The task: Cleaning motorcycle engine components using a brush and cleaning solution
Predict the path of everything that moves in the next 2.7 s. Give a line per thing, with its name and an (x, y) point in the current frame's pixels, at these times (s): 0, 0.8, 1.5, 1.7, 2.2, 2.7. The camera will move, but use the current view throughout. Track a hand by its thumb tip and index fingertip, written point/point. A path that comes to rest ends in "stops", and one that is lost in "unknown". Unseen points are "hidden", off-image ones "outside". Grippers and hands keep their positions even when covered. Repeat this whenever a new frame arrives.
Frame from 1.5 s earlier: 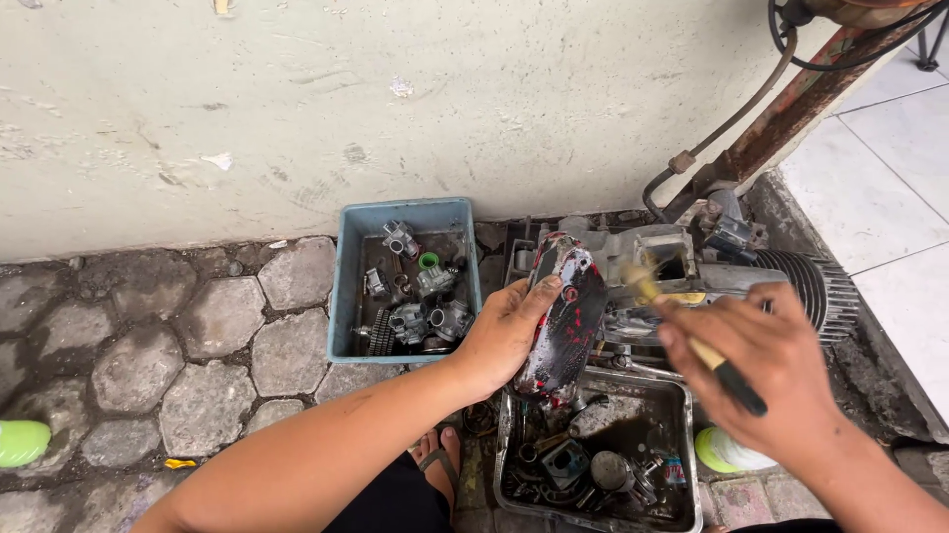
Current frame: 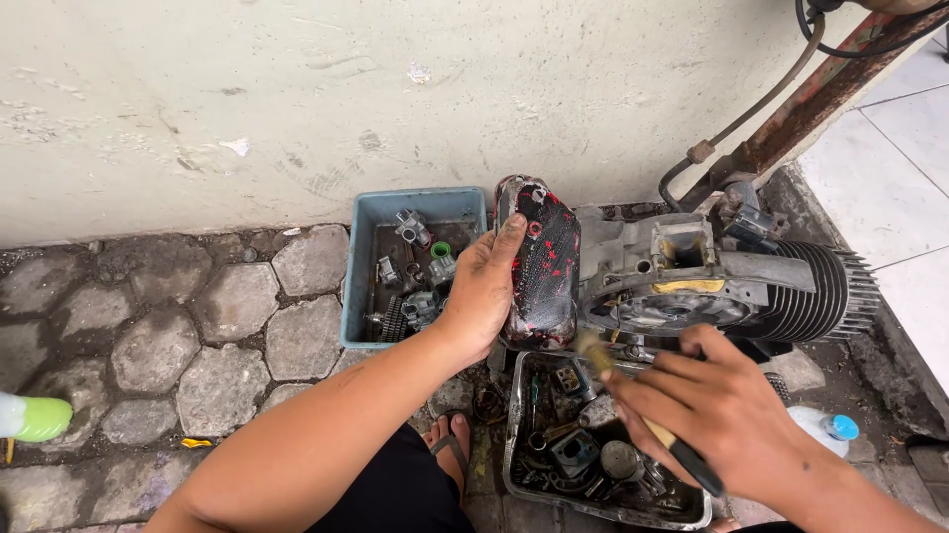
black and red engine cover: (540, 262) (543, 261) (565, 300) (575, 298) (572, 325) (577, 324)
wooden brush with black handle tip: (651, 419) (648, 418) (672, 360) (666, 381) (716, 339) (676, 379)
left hand: (520, 225)/(538, 222) (525, 225)/(542, 239) (551, 272)/(553, 263) (557, 268)/(557, 261) (582, 298)/(579, 285) (580, 301)/(574, 286)
right hand: (620, 399)/(615, 391) (616, 409)/(608, 392) (646, 364)/(637, 351) (641, 395)/(624, 382) (686, 349)/(676, 325) (651, 393)/(628, 379)

